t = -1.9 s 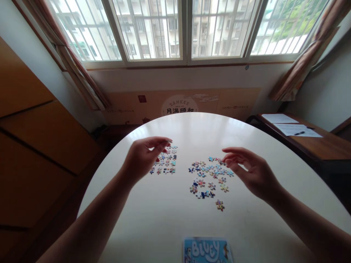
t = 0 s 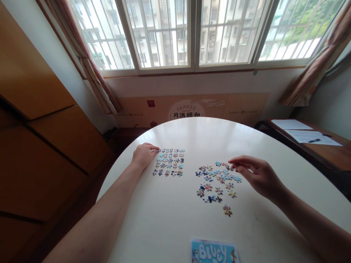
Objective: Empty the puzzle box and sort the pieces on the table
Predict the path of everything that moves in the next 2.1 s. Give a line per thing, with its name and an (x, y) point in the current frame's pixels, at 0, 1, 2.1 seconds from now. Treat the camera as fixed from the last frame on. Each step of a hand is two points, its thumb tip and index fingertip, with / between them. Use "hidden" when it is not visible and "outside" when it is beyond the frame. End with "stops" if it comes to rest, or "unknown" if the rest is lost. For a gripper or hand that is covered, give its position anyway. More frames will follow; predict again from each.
left hand: (157, 150)/(159, 150) (199, 191)/(200, 189) (185, 156)/(186, 159)
right hand: (235, 166)/(229, 165) (235, 167)/(227, 166) (205, 193)/(199, 168)

